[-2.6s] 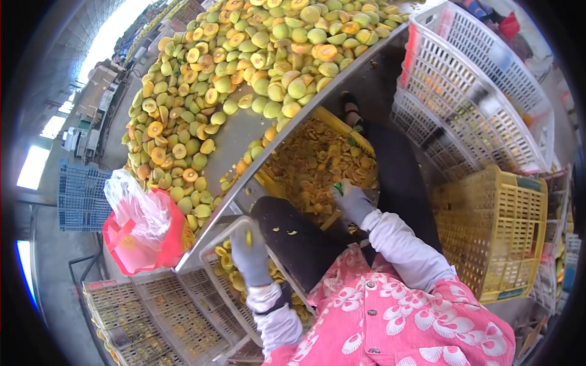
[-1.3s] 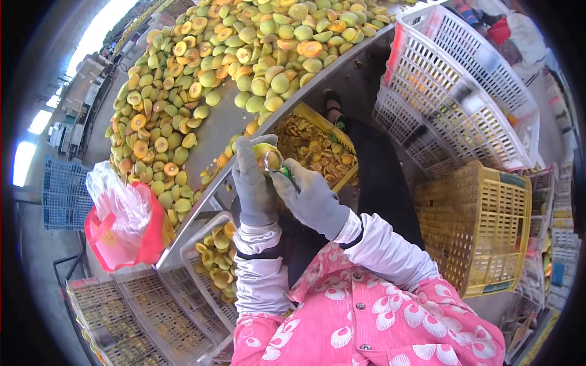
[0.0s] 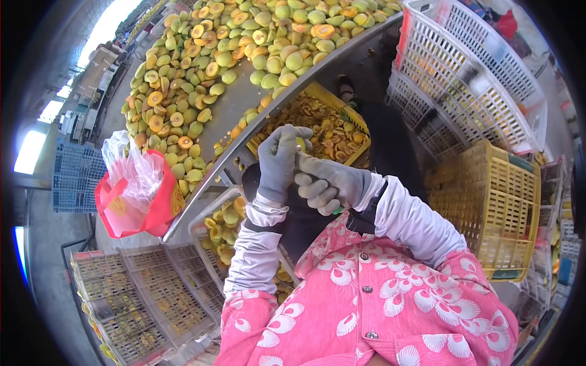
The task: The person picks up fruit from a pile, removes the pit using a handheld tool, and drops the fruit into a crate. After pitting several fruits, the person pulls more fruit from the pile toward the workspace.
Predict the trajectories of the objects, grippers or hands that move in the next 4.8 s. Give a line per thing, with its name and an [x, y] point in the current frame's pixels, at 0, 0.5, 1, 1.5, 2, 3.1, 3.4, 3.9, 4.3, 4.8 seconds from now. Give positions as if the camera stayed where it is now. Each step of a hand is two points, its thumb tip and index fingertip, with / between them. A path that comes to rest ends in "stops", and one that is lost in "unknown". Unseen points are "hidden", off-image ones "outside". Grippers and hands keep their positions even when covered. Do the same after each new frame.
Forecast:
green-handled pitting tool: [300, 159] [306, 158] [307, 148] [298, 149] [326, 151] [293, 147] [289, 157] [293, 164] [299, 173] [301, 162]
yellow-green peach half: [299, 145] [306, 145] [281, 141] [279, 157] hidden hidden hidden hidden hidden hidden
yellow-green peach half: hidden hidden hidden hidden [242, 115] [271, 136] [271, 148] [279, 151] [292, 159] [294, 152]
left hand: [290, 125]/[308, 134] [303, 123]/[320, 139] [263, 130]/[287, 124] [267, 144]/[270, 146] [251, 113]/[246, 106] [243, 128]/[273, 115] [243, 133]/[275, 121] [255, 130]/[283, 127] [275, 127]/[295, 128] [285, 124]/[306, 133]
right hand: [299, 155]/[309, 180] [303, 151]/[312, 174] [308, 139]/[310, 169] [301, 154]/[308, 148] [318, 154]/[319, 159] [287, 154]/[293, 157] [281, 164]/[287, 165] [282, 169]/[281, 174] [286, 176]/[287, 191] [301, 156]/[312, 196]

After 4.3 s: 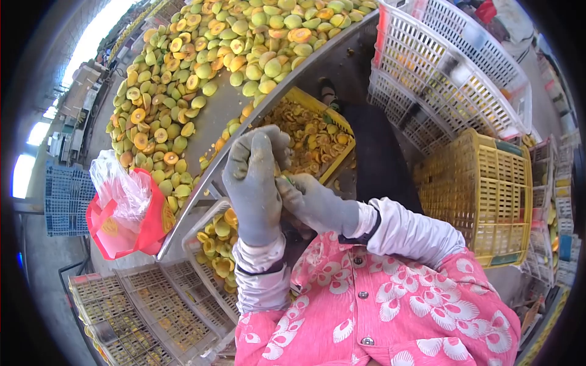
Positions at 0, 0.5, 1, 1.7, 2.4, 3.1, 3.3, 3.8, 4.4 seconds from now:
green-handled pitting tool: [285, 180] [285, 169] [294, 168] [294, 153] [325, 161] [319, 160] stops
yellow-green peach half: [276, 167] [277, 160] [291, 151] [266, 153] hidden hidden hidden hidden hidden
left hand: [256, 137]/[276, 136] [266, 133]/[288, 140] [282, 130]/[299, 142] [270, 140]/[269, 145] [263, 101]/[260, 96] [237, 91]/[231, 92] [266, 35]/[263, 23] [269, 40]/[266, 26] [266, 36]/[252, 29]
right hand: [272, 185]/[274, 200] [285, 164]/[299, 203] [296, 158]/[309, 185] [296, 167]/[301, 158] [316, 164]/[321, 171] [312, 159]/[316, 167] stops

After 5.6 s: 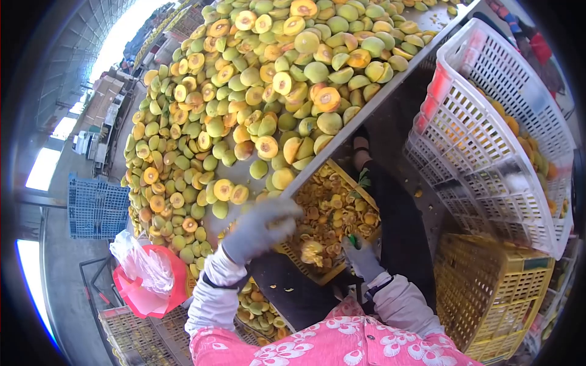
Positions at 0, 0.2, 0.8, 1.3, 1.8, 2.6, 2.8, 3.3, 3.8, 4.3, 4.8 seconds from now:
green-handled pitting tool: [353, 241] [350, 242] [345, 251] [324, 275] [303, 307] [304, 321] [298, 326] [310, 317] [310, 271] [325, 269] [294, 281]
yellow-orange peach half: hidden hidden [223, 178] [297, 285] [286, 312] [294, 322] [298, 323] [290, 283] [285, 291] hidden hidden
left hand: [293, 226]/[296, 212] [250, 122]/[247, 118] [238, 176]/[229, 171] [284, 281]/[295, 260] [257, 307]/[283, 289] [270, 313]/[295, 305] [282, 310]/[309, 312] [266, 280]/[286, 266] [277, 282]/[278, 274] [220, 237]/[210, 226] [212, 247]/[223, 235]
right hand: [344, 236]/[344, 239] [339, 241]/[342, 244] [336, 252]/[339, 257] [307, 281]/[311, 278] [296, 317]/[306, 306] [295, 323]/[301, 326] [302, 326]/[309, 344] [303, 308]/[303, 326] [308, 273]/[315, 266] [317, 272]/[326, 267] [288, 290]/[298, 285]

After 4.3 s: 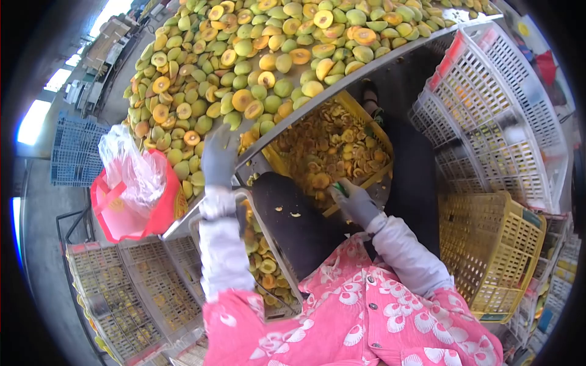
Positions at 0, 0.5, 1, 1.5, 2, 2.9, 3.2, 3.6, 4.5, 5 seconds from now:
green-handled pitting tool: [340, 188] [319, 180] [303, 195] [302, 202] [314, 200] [340, 171] [337, 192] [335, 166] [344, 167] [316, 199]
yellow-green peach half: hidden [242, 136] [285, 191] [299, 187] [314, 185] [319, 187] [320, 185] [308, 187] hidden hidden
yellow peach half: hidden hidden hidden hidden hidden hidden hidden hidden [253, 119] [288, 186]
left hand: [234, 137]/[225, 126] [232, 132]/[246, 126] [266, 186]/[284, 163] [280, 164]/[310, 176] [302, 157]/[325, 176] [310, 167]/[312, 166] [306, 171]/[318, 166] [317, 179]/[308, 171] [262, 119]/[251, 115] [263, 184]/[289, 161]
right hand: [332, 190]/[340, 188] [313, 187]/[320, 188] [295, 205]/[301, 199] [303, 203]/[304, 237] [315, 197]/[316, 232] [331, 175]/[326, 179] [333, 202]/[341, 194] [336, 174]/[343, 168] [336, 173]/[340, 171] [311, 205]/[313, 202]

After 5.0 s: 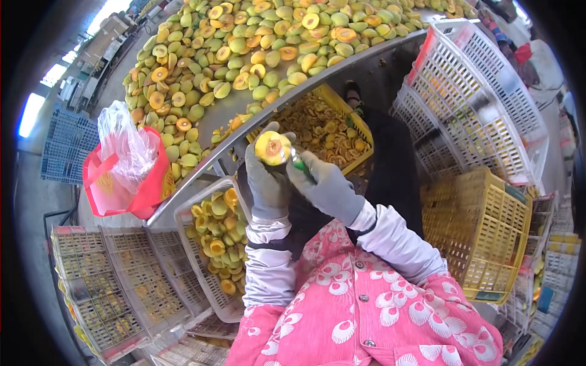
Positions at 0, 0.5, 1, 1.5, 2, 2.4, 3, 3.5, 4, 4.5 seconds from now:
green-handled pitting tool: [298, 162] [301, 172] [302, 168] [319, 153] [331, 149] [328, 160] [329, 158] [297, 148] [301, 161] [315, 157]
yellow peach half: [272, 148] [286, 158] [304, 154] [296, 146] [286, 161] hidden hidden hidden hidden hidden
orange peach half: hidden hidden hidden hidden hidden hidden [226, 100] [282, 130] [300, 146] [308, 141]
left hand: [249, 145]/[274, 127] [268, 147]/[287, 141] [294, 135]/[308, 148] [278, 133]/[301, 132] [287, 150]/[281, 145] [211, 193]/[211, 196] [234, 98]/[224, 93] [251, 111]/[295, 113] [271, 122]/[312, 132] [292, 125]/[320, 132]
right hand: [292, 165]/[295, 166] [290, 180]/[301, 178] [305, 166]/[307, 189] [321, 149]/[312, 172] [327, 153]/[335, 153] [322, 162]/[329, 166] [324, 158]/[328, 162] [289, 151]/[297, 155] [304, 160]/[306, 191] [320, 148]/[322, 172]

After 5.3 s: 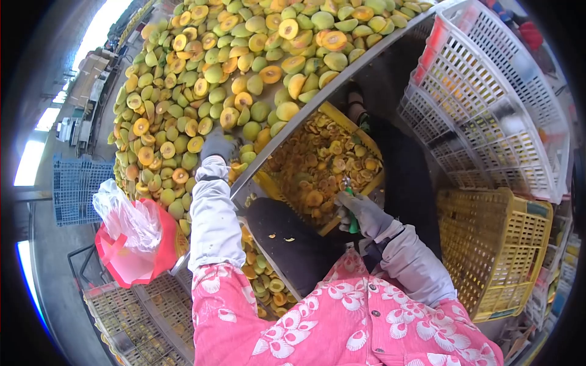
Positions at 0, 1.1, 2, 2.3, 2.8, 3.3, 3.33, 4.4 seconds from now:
green-handled pitting tool: [349, 192] [330, 218] [304, 262] [298, 261] [309, 271] [316, 265] [317, 265] [320, 244]
yellow-green peach half: [231, 140] [303, 250] [285, 265] [284, 273] [299, 276] [305, 275] [306, 273] [296, 198]
left hand: [239, 139]/[225, 132] [315, 251]/[288, 218] [229, 271]/[263, 226] [247, 274]/[273, 237] [263, 258]/[306, 248] [257, 281]/[294, 240] [262, 278]/[298, 239] [268, 189]/[299, 180]
right hand: [342, 190]/[336, 201] [318, 218]/[311, 227] [292, 273]/[302, 256] [287, 273]/[286, 253] [293, 282]/[299, 270] [308, 278]/[313, 263] [307, 279]/[313, 264] [316, 250]/[324, 270]

